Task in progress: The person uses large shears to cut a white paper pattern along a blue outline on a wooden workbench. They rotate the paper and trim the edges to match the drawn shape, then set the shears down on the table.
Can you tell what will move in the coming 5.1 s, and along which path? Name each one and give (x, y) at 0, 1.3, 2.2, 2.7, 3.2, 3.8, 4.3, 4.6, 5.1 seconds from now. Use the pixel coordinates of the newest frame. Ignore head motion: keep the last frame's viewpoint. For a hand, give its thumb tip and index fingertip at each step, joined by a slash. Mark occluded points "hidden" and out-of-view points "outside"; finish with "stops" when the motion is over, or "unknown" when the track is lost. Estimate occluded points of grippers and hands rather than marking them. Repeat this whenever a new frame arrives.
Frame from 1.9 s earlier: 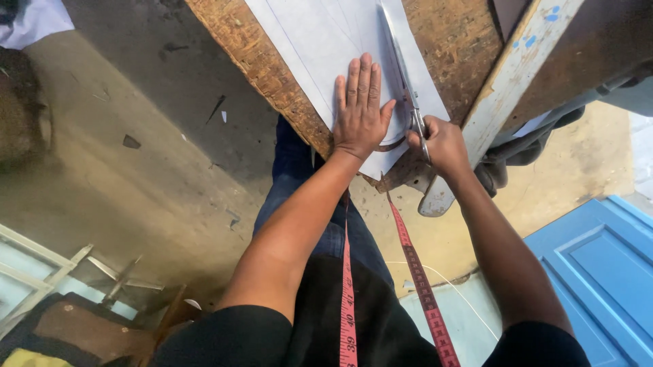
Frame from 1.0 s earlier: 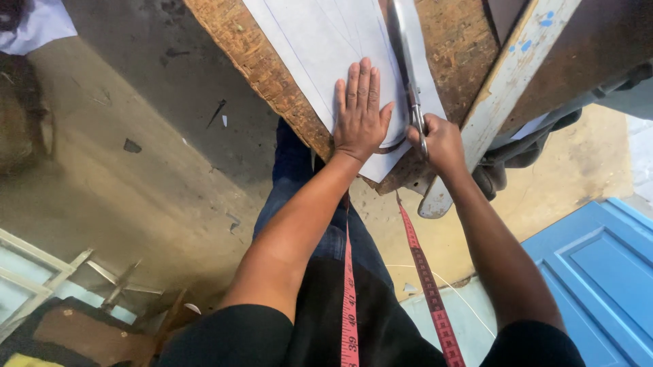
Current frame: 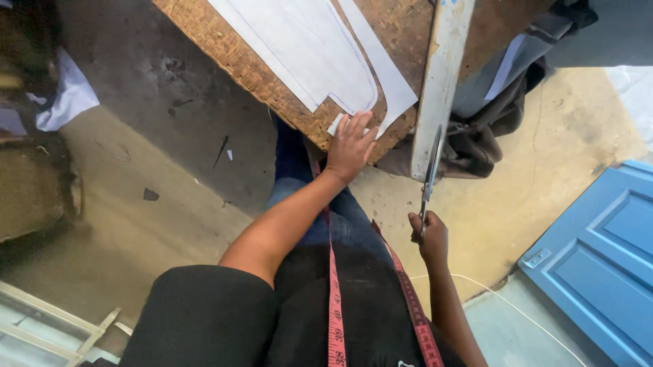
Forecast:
large metal shears: (428, 189) (401, 174) (404, 183) (409, 173) (437, 172) (393, 178) (364, 171) (360, 169) (361, 167)
curved white offcut strip: (398, 97) (229, 224) (249, 154) stops
left hand: (378, 142)/(378, 126) (201, 245)/(202, 248) (232, 220)/(232, 219) (216, 269)/(215, 246) unknown
right hand: (409, 212)/(415, 225) (392, 208)/(406, 211) (396, 214)/(412, 220) (404, 208)/(418, 211) (418, 201)/(427, 209) (394, 210)/(407, 212) (367, 200)/(381, 205) stops

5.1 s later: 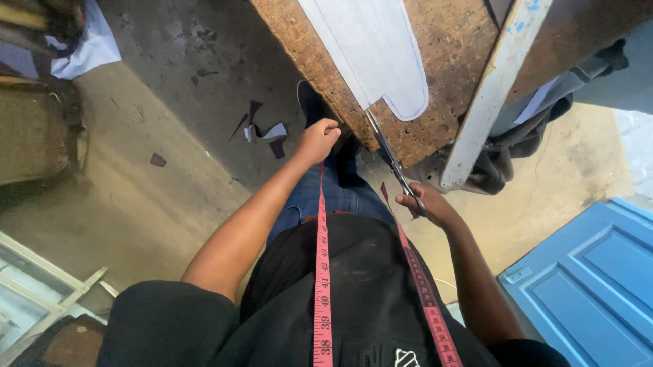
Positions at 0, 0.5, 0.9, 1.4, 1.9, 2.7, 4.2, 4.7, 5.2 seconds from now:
large metal shears: (395, 167) (398, 167) (398, 169) (402, 167) (396, 162) (397, 157) (391, 146) (388, 135) (389, 138)
white pattern piece with blue outline: (365, 43) (365, 43) (365, 43) (365, 43) (365, 43) (377, 35) (373, 37) (371, 38) (369, 45)
left hand: (340, 130)/(337, 123) (342, 140)/(340, 134) (343, 137)/(340, 132) (343, 138)/(340, 132) (346, 115)/(347, 106) (365, 109)/(372, 99) (364, 92)/(371, 94) (361, 88)/(367, 88) (362, 90)/(364, 95)
right hand: (395, 197)/(409, 203) (397, 196)/(409, 200) (396, 198)/(409, 202) (400, 195)/(412, 199) (395, 193)/(408, 198) (397, 183)/(410, 186) (379, 172)/(400, 178) (377, 160)/(396, 159) (381, 156)/(396, 161)

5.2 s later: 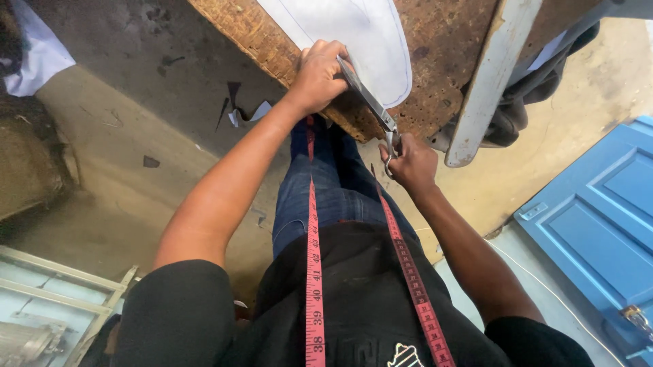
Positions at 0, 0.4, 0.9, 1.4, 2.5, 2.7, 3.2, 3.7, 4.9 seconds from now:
large metal shears: (389, 123) (418, 114) (420, 117) (360, 36) outside outside outside outside outside
white pattern piece with blue outline: (349, 22) (354, 21) (333, 5) outside outside outside outside outside outside
left hand: (349, 80)/(353, 85) (356, 90)/(359, 80) outside outside outside outside outside outside outside
right hand: (382, 146)/(400, 150) (407, 141)/(420, 146) (412, 148)/(429, 158) (352, 79)/(370, 95) outside outside outside outside outside

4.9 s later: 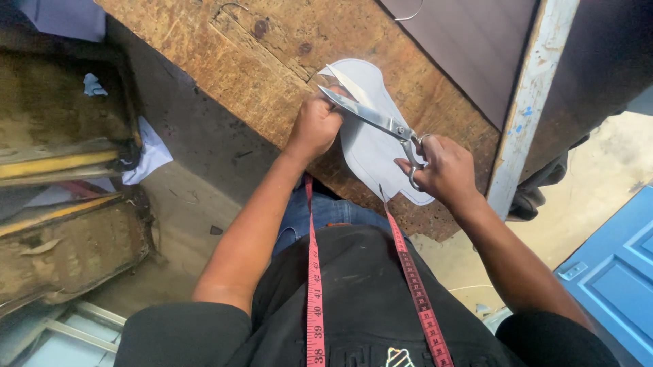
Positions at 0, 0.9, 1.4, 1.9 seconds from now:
large metal shears: (396, 129) (454, 145) (453, 127) (456, 133)
white pattern piece with blue outline: (375, 138) (357, 116) (362, 122) (362, 122)
left hand: (342, 109)/(352, 106) (298, 106)/(279, 86) (311, 132)/(299, 120) (268, 164)/(263, 155)
right hand: (399, 162)/(424, 153) (435, 164)/(453, 177) (442, 168)/(457, 163) (440, 173)/(458, 162)

